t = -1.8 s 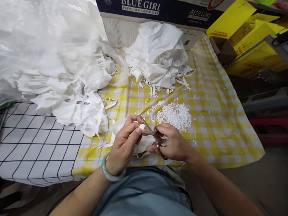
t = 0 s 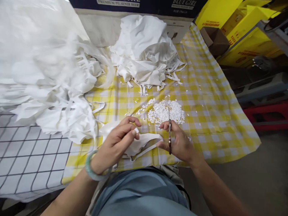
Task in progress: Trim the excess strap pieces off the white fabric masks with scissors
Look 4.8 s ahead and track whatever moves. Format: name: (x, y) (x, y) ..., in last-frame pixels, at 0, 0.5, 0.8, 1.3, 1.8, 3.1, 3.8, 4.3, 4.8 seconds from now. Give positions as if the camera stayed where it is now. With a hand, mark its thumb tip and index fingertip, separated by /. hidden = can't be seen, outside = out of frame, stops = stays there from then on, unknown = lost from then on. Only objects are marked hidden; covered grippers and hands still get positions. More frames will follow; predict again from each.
metal scissors: (170, 129) hidden hidden (89, 111) (104, 116) (144, 135) (147, 139) (147, 140) (162, 136)
white fabric mask: (140, 143) hidden outside (117, 25) (117, 25) hidden hidden hidden hidden
white fabric mask: hidden hidden (69, 129) (69, 129) (63, 118) (91, 125) (107, 123) (109, 122) (117, 128)
right hand: (155, 142)/(163, 131) (125, 88)/(154, 80) unknown

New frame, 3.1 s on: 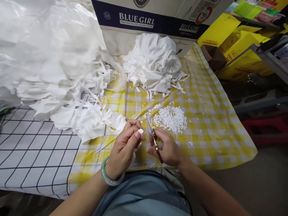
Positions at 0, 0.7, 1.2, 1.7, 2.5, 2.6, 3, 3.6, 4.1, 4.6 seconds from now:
metal scissors: (153, 136) (155, 140) (155, 140) (167, 138) (151, 106) (152, 104) (146, 107) (119, 130) (138, 124) (138, 142)
white fabric mask: (112, 122) (123, 122) (125, 121) (130, 127) (101, 126) (108, 122) (121, 121) (104, 119) (111, 127) (113, 119)
left hand: (139, 131)/(143, 142) (146, 133)/(147, 144) (148, 134)/(151, 142) (162, 129)/(160, 139) unknown
right hand: (144, 148)/(153, 144) (146, 152)/(159, 148) (146, 151)/(161, 150) (160, 142)/(171, 148) (134, 118)/(143, 115) (138, 115)/(146, 111) (132, 117)/(141, 113) (113, 139)/(114, 131) (125, 128)/(126, 125) (131, 141)/(132, 142)

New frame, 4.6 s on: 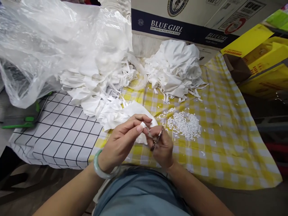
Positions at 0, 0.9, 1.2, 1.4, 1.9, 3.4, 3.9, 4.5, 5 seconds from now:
metal scissors: (155, 139) (164, 131) (155, 146) (162, 140) (167, 140) (176, 145) (155, 143) (157, 142) (158, 141)
white fabric mask: (139, 114) (142, 121) (146, 128) (144, 124) (145, 122) (148, 121) (144, 122) stops
left hand: (143, 126)/(148, 136) (124, 119)/(125, 131) (143, 124)/(147, 132) (151, 128)/(155, 136) (159, 132)/(162, 139) (165, 132)/(167, 141) (147, 136)/(149, 146) (153, 138)/(156, 147) (153, 135)/(154, 145)
right hand: (148, 137)/(151, 138) (151, 127)/(155, 128) (140, 152)/(147, 146) (153, 151)/(165, 147) (157, 150)/(171, 149) (162, 152)/(167, 140) (146, 159)/(160, 152) (149, 155)/(163, 152) (151, 148)/(165, 152)

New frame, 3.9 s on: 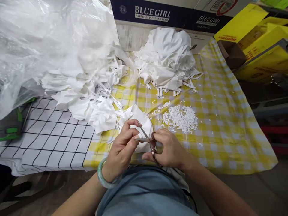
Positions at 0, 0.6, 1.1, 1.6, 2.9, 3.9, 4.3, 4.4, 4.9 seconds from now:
metal scissors: (150, 140) (152, 140) (153, 138) (153, 136) (154, 143) hidden (206, 51) (195, 51) (152, 108)
white fabric mask: (136, 120) (138, 120) (138, 119) (138, 120) (138, 120) (173, 109) (167, 56) (166, 46) (166, 46)
left hand: (138, 135)/(142, 146) (146, 137)/(149, 146) (146, 133)/(148, 144) (142, 134)/(143, 146) (144, 141)/(146, 151) (130, 90)/(135, 95) (149, 4)/outside (139, 55)/(141, 54) (140, 121)/(143, 111)
right hand: (141, 158)/(155, 149) (144, 154)/(159, 149) (146, 147)/(162, 148) (145, 154)/(156, 145) (148, 155)/(164, 151) (240, 76)/(274, 77) unknown

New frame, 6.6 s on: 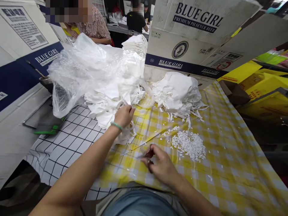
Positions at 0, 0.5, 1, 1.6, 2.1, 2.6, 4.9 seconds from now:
metal scissors: (147, 155) (157, 144) (157, 138) (185, 138) (155, 133) (173, 155) (174, 144)
white fabric mask: (127, 99) (137, 132) (139, 134) (154, 135) (144, 128) (150, 129) (150, 139)
left hand: (136, 110)/(132, 114) (146, 170)/(141, 179) (141, 161)/(144, 162) (156, 152)/(156, 161) (155, 147)/(159, 156) (167, 144)/(168, 152) (131, 120)/(138, 117)
right hand: (145, 159)/(147, 155) (147, 152)/(151, 147) (152, 147)/(155, 141) (169, 148)/(172, 142) (149, 151)/(147, 141) (166, 166)/(178, 165) (164, 145)/(170, 143)

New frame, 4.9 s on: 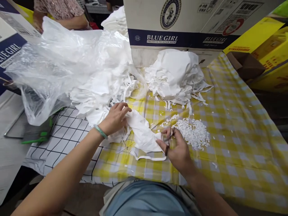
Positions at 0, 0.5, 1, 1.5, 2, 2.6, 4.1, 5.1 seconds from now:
metal scissors: (170, 137) (153, 126) (160, 158) (164, 154) (156, 126) (166, 143) (185, 148) (206, 33)
white fabric mask: (144, 133) (144, 132) (144, 135) (150, 149) (147, 143) (147, 149) (147, 135) (178, 58)
left hand: (122, 115)/(129, 110) (123, 113)/(123, 114) (117, 114)/(126, 110) (141, 134)/(142, 136) (138, 135)/(135, 142) (154, 134)/(157, 141) (182, 139)/(184, 148) (137, 71)/(140, 68)
right hand: (159, 140)/(166, 136) (150, 134)/(153, 131) (163, 163)/(158, 161) (155, 159)/(160, 151) (147, 129)/(151, 125) (155, 151)/(165, 149) (179, 151)/(192, 163) (188, 48)/(202, 44)

